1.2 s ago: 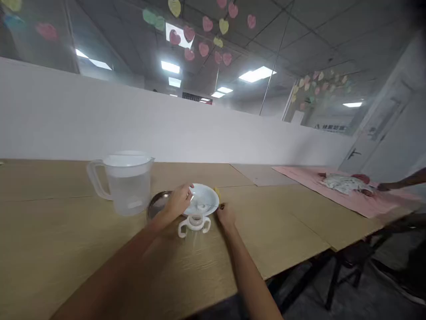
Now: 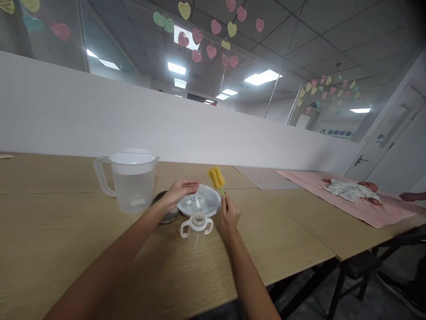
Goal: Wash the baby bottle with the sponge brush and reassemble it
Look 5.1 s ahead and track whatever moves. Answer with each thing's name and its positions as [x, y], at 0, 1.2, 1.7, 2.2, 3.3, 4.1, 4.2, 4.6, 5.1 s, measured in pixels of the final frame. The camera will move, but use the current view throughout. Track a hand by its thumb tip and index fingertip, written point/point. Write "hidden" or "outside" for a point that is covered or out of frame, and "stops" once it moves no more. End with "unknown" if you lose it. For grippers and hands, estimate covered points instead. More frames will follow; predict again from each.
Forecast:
yellow sponge brush with green handle: [218, 182] [211, 192] [210, 190] [205, 192] [211, 186] [208, 191] [209, 191] [212, 189] [215, 184]
bottle straw with white weight and disc: [199, 187] [196, 180] [196, 177] [172, 179] [157, 209] stops
clear dome bottle cap: [199, 202] [199, 202] [199, 202] [199, 202] [196, 203] [199, 184] [201, 184] [203, 182] [169, 202]
left hand: [201, 188]/[200, 184] [200, 181]/[200, 182] [198, 178]/[200, 177] [176, 182]/[176, 180] [195, 208]/[198, 199] [204, 188]/[200, 178] [205, 187]/[198, 181] [205, 188]/[201, 175] [163, 199]/[168, 189]
right hand: [223, 200]/[222, 193] [220, 203]/[218, 208] [218, 203]/[218, 208] [215, 202]/[217, 207] [219, 197]/[220, 208] [215, 202]/[218, 205] [215, 202]/[219, 204] [218, 202]/[220, 206] [222, 199]/[223, 207]

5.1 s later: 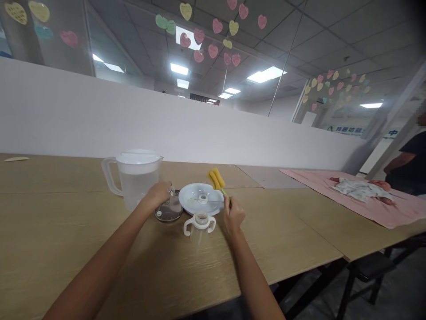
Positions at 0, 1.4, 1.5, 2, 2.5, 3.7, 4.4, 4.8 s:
yellow sponge brush with green handle: [219, 183] [213, 186] [212, 188] [206, 192] [208, 203] [216, 187] [218, 184] [214, 188]
clear silicone nipple: [192, 201] [196, 185] [196, 179] [182, 177] [168, 207] hidden hidden hidden
white screw collar ring: [202, 198] [202, 198] [202, 198] [202, 198] hidden [202, 196] [212, 184] [185, 185]
left hand: [168, 197]/[173, 188] [198, 187]/[192, 183] [200, 182]/[189, 176] [181, 181]/[183, 180] [168, 206]/[173, 206] [204, 197]/[200, 201] [210, 190]/[209, 188] [186, 189]/[184, 190]

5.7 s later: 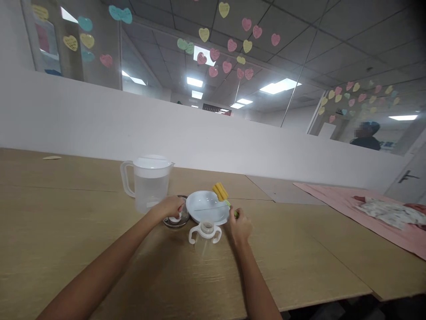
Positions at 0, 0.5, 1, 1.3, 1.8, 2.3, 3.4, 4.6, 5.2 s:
yellow sponge brush with green handle: [223, 196] [224, 195] [222, 194] [222, 195] [238, 189] [231, 195] [215, 201] [229, 210] [229, 215]
clear baby bottle with white handles: [206, 234] [206, 234] [206, 234] [212, 236] [214, 224] [199, 193] [195, 195] [219, 236] [217, 236]
left hand: [177, 217]/[179, 213] [174, 211]/[180, 211] [205, 242]/[223, 225] [214, 244]/[222, 226] [219, 230]/[221, 210] [209, 199]/[209, 182] [207, 201]/[216, 197] [222, 247]/[228, 217] unknown
right hand: [233, 207]/[234, 216] [233, 207]/[234, 215] [232, 207]/[234, 215] [233, 207]/[234, 215] [244, 207]/[238, 211] [238, 206]/[234, 219] [227, 206]/[227, 214] [230, 220]/[233, 222] [234, 208]/[232, 205]

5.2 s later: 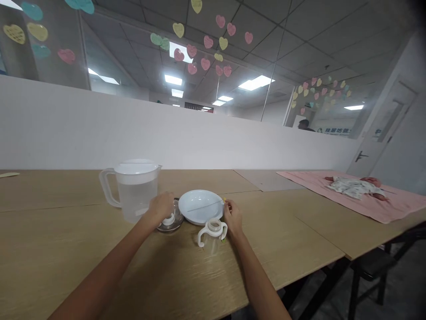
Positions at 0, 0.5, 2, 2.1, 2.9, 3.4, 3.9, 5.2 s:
thin wire straw brush: [204, 206] [204, 206] [215, 200] [216, 203] [215, 205] stops
right hand: [227, 204]/[224, 202] [221, 205]/[219, 199] [236, 201]/[237, 199] [236, 201]/[238, 199] [236, 201]/[240, 199] [231, 198]/[228, 201] stops

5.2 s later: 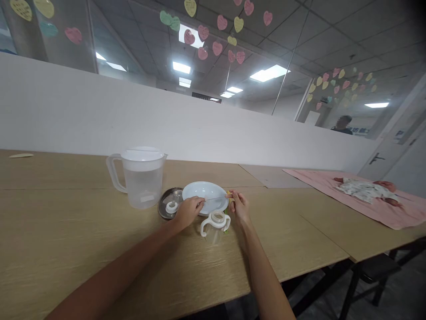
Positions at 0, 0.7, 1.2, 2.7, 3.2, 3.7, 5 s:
bottle straw with white weight and disc: [204, 200] [209, 186] [209, 181] [213, 186] [211, 181] [205, 177] [201, 196]
thin wire straw brush: [218, 198] [220, 192] [225, 189] hidden [227, 193] hidden hidden
left hand: [203, 203]/[206, 205] [208, 189]/[214, 189] [211, 187]/[218, 188] [215, 198]/[222, 199] [211, 191]/[218, 193] [207, 186]/[213, 187] [200, 200]/[203, 203]

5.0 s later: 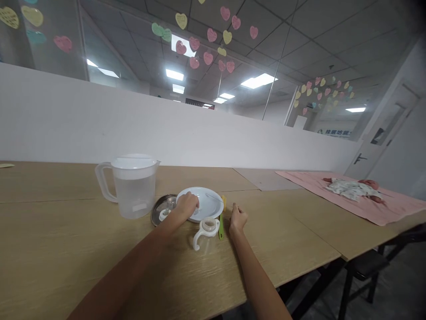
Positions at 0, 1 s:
bottle straw with white weight and disc: [196, 203] [217, 191]
left hand: [195, 207]/[197, 210] [219, 198]/[220, 196]

